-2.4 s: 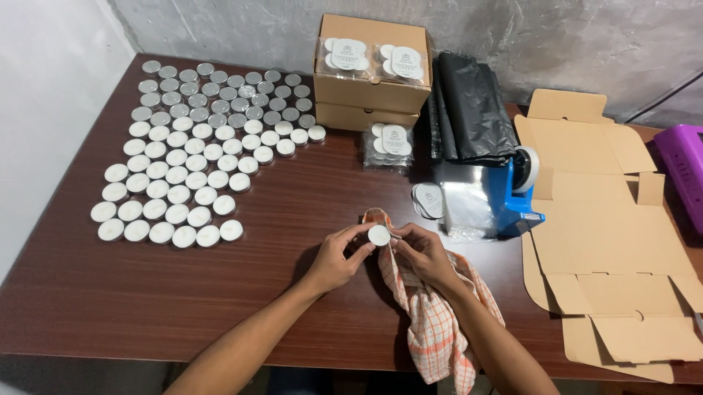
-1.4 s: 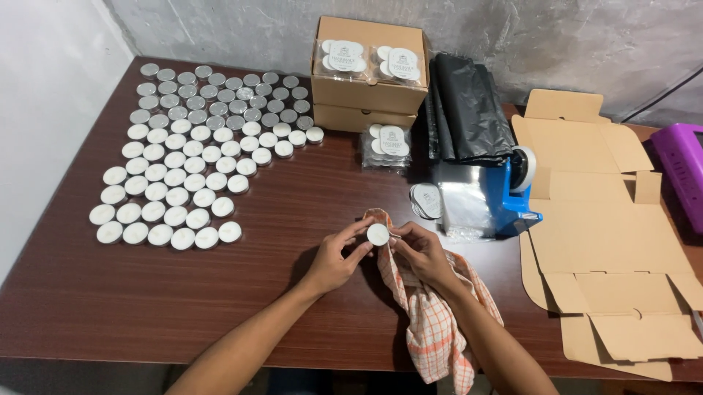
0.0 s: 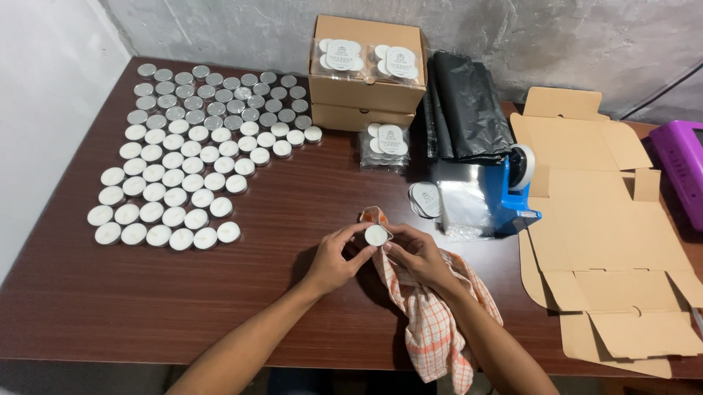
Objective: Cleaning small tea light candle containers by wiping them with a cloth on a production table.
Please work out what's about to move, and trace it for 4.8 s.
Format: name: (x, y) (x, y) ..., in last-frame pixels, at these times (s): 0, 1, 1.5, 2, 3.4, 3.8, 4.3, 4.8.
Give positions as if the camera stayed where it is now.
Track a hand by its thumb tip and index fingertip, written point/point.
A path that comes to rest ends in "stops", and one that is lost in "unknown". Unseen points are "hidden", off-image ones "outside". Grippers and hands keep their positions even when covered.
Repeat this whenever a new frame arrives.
white tea light candle: (376, 235) (363, 178) stops
white tea light candle: (281, 148) (281, 148) (281, 148) (281, 148) (377, 235) stops
left hand: (376, 249)/(373, 225) (366, 189)/(354, 177) (317, 194)/(299, 173) (309, 175)/(286, 163) (383, 248)/(375, 223) (384, 250)/(375, 227) stops
right hand: (384, 244)/(380, 228) (382, 249)/(375, 240) (378, 252)/(369, 244) (381, 254)/(373, 247) (389, 238)/(386, 224) (389, 241)/(388, 233) (386, 244)/(378, 224) (387, 243)/(379, 219)

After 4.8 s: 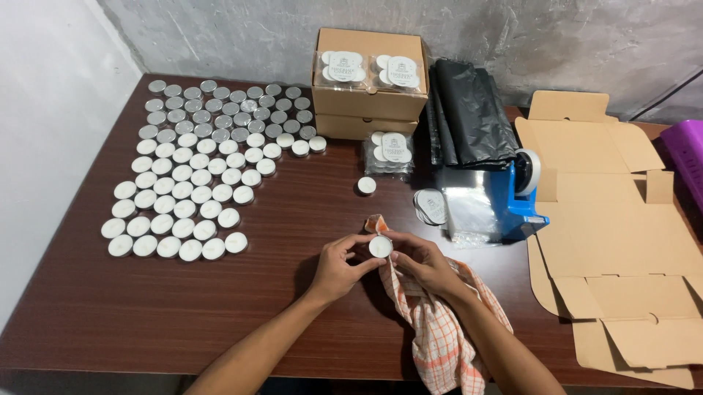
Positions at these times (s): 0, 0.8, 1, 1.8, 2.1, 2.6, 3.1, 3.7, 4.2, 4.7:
right hand: (390, 251)/(382, 227) (388, 251)/(378, 227) (389, 256)/(385, 228) (387, 251)/(379, 229) (384, 257)/(377, 234) (381, 257)/(376, 238) (382, 259)/(380, 243) (387, 257)/(382, 242) (386, 257)/(386, 250) (383, 261)/(381, 248)

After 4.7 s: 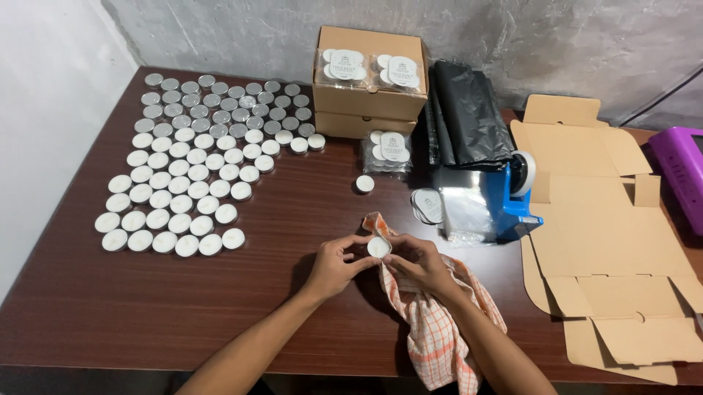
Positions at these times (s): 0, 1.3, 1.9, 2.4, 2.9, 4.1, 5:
left hand: (382, 260)/(375, 238) (381, 260)/(375, 235) (382, 260)/(374, 238) (381, 260)/(374, 237) (381, 260)/(377, 235) (375, 253)/(369, 223) (384, 253)/(377, 234)
right hand: (382, 259)/(380, 246) (386, 258)/(381, 240) (385, 260)/(380, 243) (392, 252)/(388, 246) (388, 256)/(385, 244) (394, 247)/(391, 239) (387, 253)/(382, 227)

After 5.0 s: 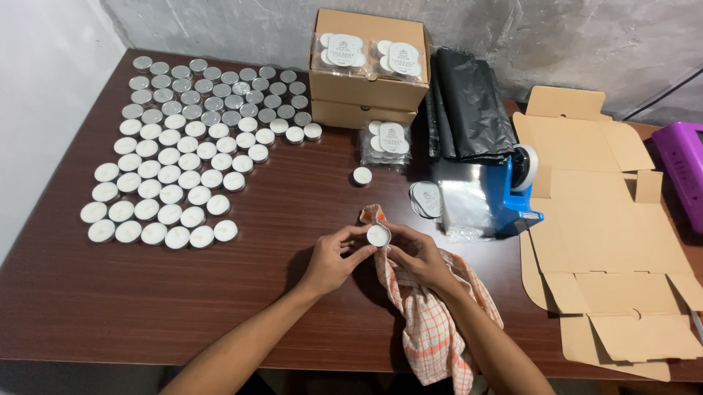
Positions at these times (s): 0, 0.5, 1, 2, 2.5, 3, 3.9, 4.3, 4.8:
left hand: (380, 247)/(374, 228) (377, 248)/(379, 225) (374, 248)/(375, 224) (374, 246)/(377, 225) (372, 247)/(379, 223) (363, 245)/(371, 218) (375, 247)/(374, 226) stops
right hand: (384, 247)/(379, 221) (385, 251)/(380, 228) (388, 243)/(384, 233) stops

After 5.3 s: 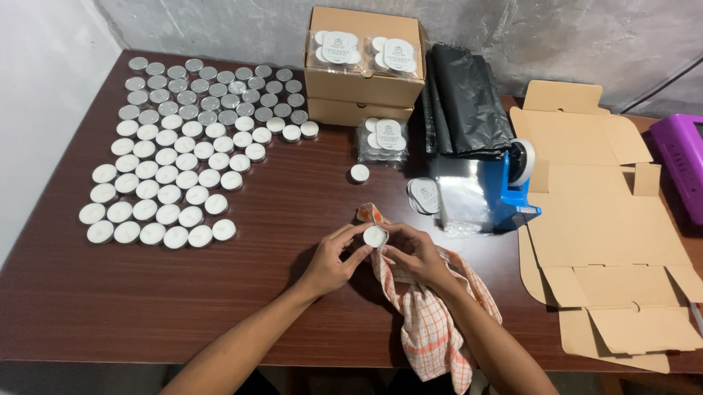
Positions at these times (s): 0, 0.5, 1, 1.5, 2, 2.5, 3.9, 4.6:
left hand: (372, 247)/(375, 225) (372, 247)/(374, 225) (373, 248)/(376, 226) (374, 247)/(376, 225) (373, 247)/(375, 225) (377, 248)/(377, 224) (373, 248)/(378, 225) (365, 243)/(363, 209)

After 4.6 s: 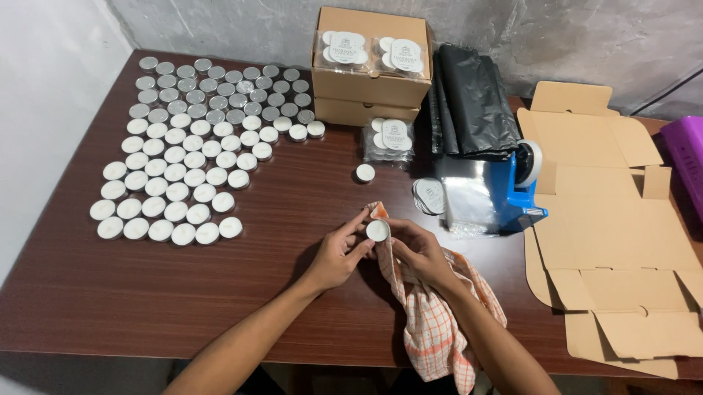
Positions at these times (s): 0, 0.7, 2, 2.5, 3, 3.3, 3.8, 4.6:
white tea light candle: (377, 230) (378, 233) (379, 234) (377, 236) (353, 209) (338, 178) (345, 169) (345, 171)
white tea light candle: (263, 150) (263, 150) (263, 150) (263, 150) (263, 150) (263, 150) (263, 150) (286, 162)
left hand: (370, 242)/(368, 209) (375, 244)/(366, 228) (377, 247)/(378, 225) (378, 247)/(377, 225) (357, 221)/(348, 202) (342, 189)/(332, 174) (347, 182)/(333, 160) (303, 167)/(279, 154)
right hand: (388, 237)/(383, 218) (387, 242)/(379, 216) (389, 239)/(383, 226) (392, 241)/(387, 233) (389, 237)/(385, 231) (385, 241)/(382, 235) (384, 244)/(379, 236) (382, 243)/(376, 235)

